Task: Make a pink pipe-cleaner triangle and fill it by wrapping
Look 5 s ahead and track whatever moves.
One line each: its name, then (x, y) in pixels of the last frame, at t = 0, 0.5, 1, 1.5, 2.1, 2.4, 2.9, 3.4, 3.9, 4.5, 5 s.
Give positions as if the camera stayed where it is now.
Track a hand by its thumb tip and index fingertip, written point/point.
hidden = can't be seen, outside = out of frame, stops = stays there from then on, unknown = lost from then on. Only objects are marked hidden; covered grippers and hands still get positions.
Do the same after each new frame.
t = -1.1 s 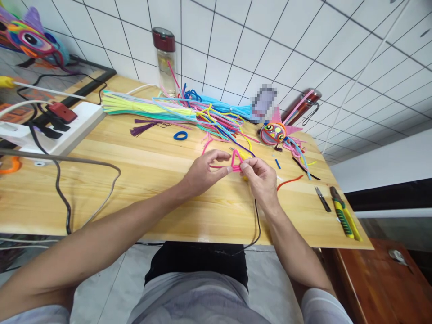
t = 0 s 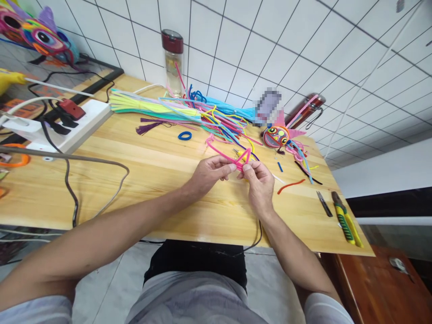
pink pipe-cleaner triangle: (243, 160) (242, 166) (240, 167) (238, 184) (238, 182) (237, 181) (237, 182) (236, 181) (235, 180) (228, 177) (233, 166)
left hand: (240, 169)/(234, 167) (237, 170)/(231, 166) (237, 168)/(231, 169) (238, 184)/(233, 185) (235, 181)/(232, 182) (235, 180)/(232, 182) (236, 180)/(231, 182) (233, 179)/(230, 181) (232, 177)/(229, 180) (230, 171)/(227, 175) (229, 161)/(225, 165)
right hand: (243, 163)/(243, 169) (235, 168)/(239, 175) (233, 169)/(236, 174) (236, 168)/(233, 168) (234, 169)/(237, 169) (234, 170)/(237, 168) (234, 170)/(237, 169) (237, 167)/(239, 167) (236, 167)/(238, 168) (233, 175)/(228, 175) (247, 169)/(239, 169)

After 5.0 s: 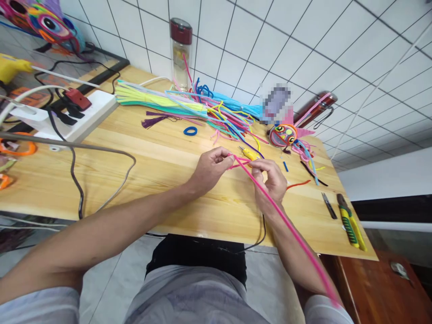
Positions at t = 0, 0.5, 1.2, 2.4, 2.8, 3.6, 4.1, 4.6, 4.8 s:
left hand: (236, 158)/(232, 162) (234, 159)/(233, 163) (240, 161)/(235, 165) (248, 162)/(240, 165) (247, 162)/(241, 165) (241, 157)/(235, 166) stops
right hand: (254, 167)/(246, 166) (238, 171)/(236, 178) (239, 168)/(238, 168) (237, 168)/(241, 172) (235, 168)/(240, 170) (236, 168)/(239, 172) stops

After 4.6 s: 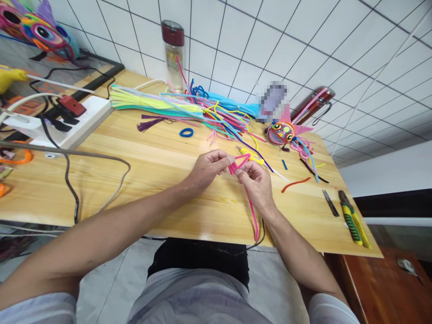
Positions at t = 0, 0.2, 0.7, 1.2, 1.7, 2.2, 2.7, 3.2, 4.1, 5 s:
left hand: (237, 159)/(230, 165) (235, 158)/(230, 165) (237, 158)/(230, 164) (240, 164)/(231, 169) (238, 160)/(232, 168) (240, 160)/(233, 168) (241, 162)/(233, 167) (238, 162)/(231, 166) (233, 158)/(230, 155) (231, 163)/(234, 164)

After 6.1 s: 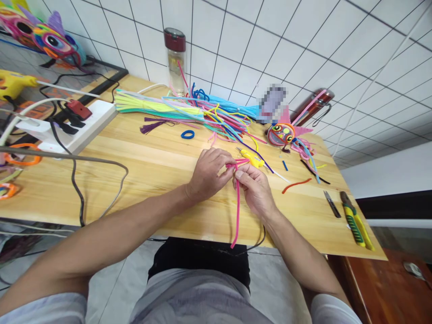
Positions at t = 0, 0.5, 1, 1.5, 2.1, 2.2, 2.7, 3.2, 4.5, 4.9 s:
left hand: (230, 164)/(234, 164) (230, 164)/(232, 166) (232, 164)/(232, 160) (238, 164)/(233, 163) (239, 164)/(235, 166) (240, 163)/(235, 165) (238, 159)/(233, 163) stops
right hand: (233, 171)/(235, 176) (232, 170)/(235, 174) (236, 168)/(237, 170) (238, 166)/(240, 170) (239, 167)/(240, 172) (239, 166)/(241, 171) (239, 166)/(242, 171) (237, 167)/(242, 173) (237, 168)/(239, 172) (239, 168)/(244, 174)

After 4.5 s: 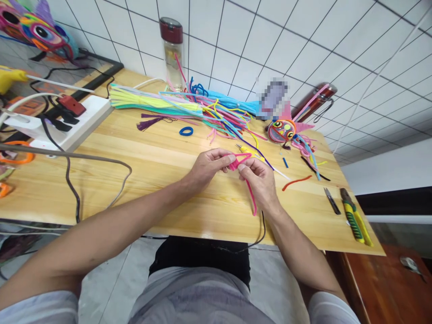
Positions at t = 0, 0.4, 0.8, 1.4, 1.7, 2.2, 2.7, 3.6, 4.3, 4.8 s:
left hand: (238, 158)/(234, 159) (238, 155)/(234, 156) (240, 159)/(231, 160) (240, 157)/(231, 161) (242, 161)/(232, 164) (239, 164)/(233, 160) (242, 167)/(235, 166) (242, 165)/(236, 168) (239, 160)/(231, 165) (238, 158)/(232, 164)

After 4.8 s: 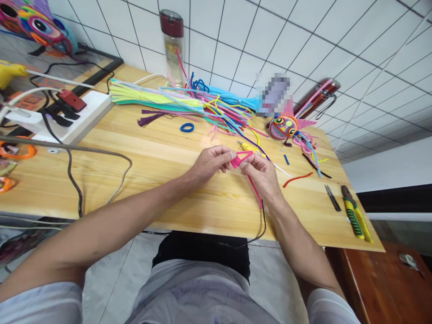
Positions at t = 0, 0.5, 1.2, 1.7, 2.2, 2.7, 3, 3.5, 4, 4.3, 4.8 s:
pink pipe-cleaner triangle: (240, 159) (247, 160) (238, 163) (239, 160) (240, 162) (235, 159) (243, 170) (240, 170) stops
left hand: (239, 154)/(233, 160) (237, 169)/(245, 163) (231, 162)/(238, 160) (232, 158)/(235, 160) (233, 160)/(234, 161) (234, 159)/(232, 161) (248, 170)/(238, 169) (243, 169)/(237, 167) (244, 173)/(237, 171) (241, 171)/(235, 172) (240, 170)/(235, 170)
right hand: (239, 163)/(244, 169) (243, 163)/(244, 166) (239, 163)/(239, 168) (241, 165)/(243, 170) (241, 167)/(241, 173) (246, 161)/(247, 158) (243, 160)/(244, 160) (241, 158)/(244, 162) stops

